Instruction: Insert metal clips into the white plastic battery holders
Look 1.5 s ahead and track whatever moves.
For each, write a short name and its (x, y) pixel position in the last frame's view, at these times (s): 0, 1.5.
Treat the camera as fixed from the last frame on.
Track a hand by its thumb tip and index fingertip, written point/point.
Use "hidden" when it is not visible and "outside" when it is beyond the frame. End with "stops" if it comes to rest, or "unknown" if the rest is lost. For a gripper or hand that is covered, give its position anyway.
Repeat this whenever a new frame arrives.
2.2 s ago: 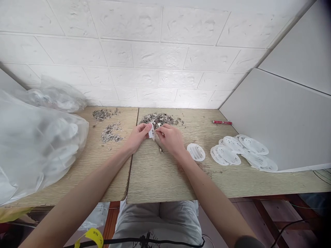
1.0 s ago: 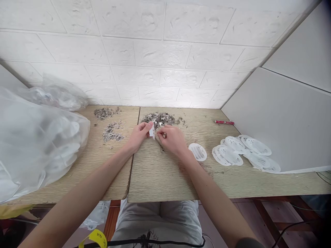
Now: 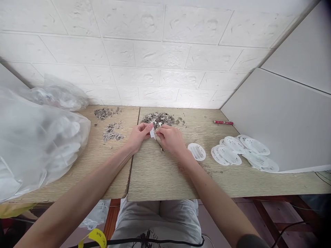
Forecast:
right hand: (159, 132)/(157, 136) (160, 125)/(159, 130)

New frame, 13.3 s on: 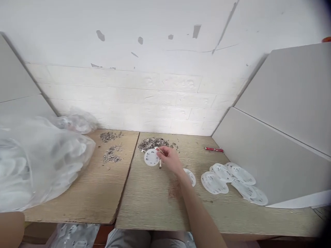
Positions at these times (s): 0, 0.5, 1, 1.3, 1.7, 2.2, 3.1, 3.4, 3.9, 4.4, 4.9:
round white plastic battery holder: (152, 158) (153, 157) (151, 160) (150, 160) (152, 154) (151, 155) (150, 162) (148, 174) (149, 176) (149, 179) (151, 165)
right hand: (158, 151)/(157, 151) (158, 150)/(155, 150) (155, 152)/(152, 151) (154, 152)/(151, 151) (156, 151)/(158, 153) (156, 152)/(154, 153) (152, 156)/(154, 158) (152, 169)/(154, 170) (153, 171)/(154, 172) (154, 174)/(155, 173) (153, 158)/(156, 161)

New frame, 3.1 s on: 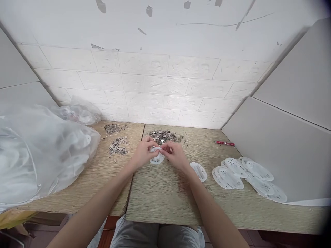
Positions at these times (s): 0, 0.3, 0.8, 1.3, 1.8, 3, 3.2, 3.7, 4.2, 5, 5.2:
round white plastic battery holder: (157, 156) (155, 168) (156, 170) (156, 173) (159, 160) (160, 152) (160, 152) (161, 150) stops
slim metal screwdriver: (168, 156) (168, 151) (167, 151) (167, 151) (169, 149) (169, 155) stops
left hand: (159, 150)/(160, 150) (159, 164)/(158, 165) (159, 165)/(158, 167) (155, 167)/(154, 165) (165, 153)/(159, 161) (127, 142)/(129, 142) (127, 143)/(127, 144) (126, 142)/(125, 143) (124, 141)/(124, 142) (138, 134)/(135, 134) (140, 135)/(138, 133)
right hand: (160, 150)/(161, 152) (160, 163)/(162, 165) (161, 165)/(162, 167) (161, 168)/(163, 167) (161, 153)/(164, 155) (164, 145)/(166, 150) (164, 145)/(166, 149) (166, 142)/(168, 147) stops

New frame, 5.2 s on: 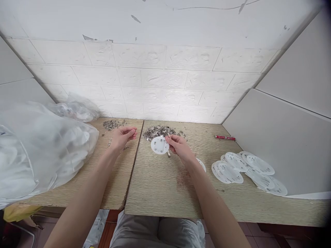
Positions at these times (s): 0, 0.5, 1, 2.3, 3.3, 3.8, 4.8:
round white plastic battery holder: (159, 145) (155, 151) (155, 154) (158, 149) (160, 144) stops
slim metal screwdriver: (168, 151) (164, 143) (165, 143) (168, 151) stops
left hand: (138, 130)/(136, 129) (144, 134)/(143, 134) (155, 143)/(158, 142) (159, 157)/(159, 138) (161, 148)/(163, 137) stops
right hand: (165, 136)/(168, 143) (160, 142)/(165, 149) (159, 141)/(165, 149) (163, 143)/(164, 146) (165, 139)/(166, 143) stops

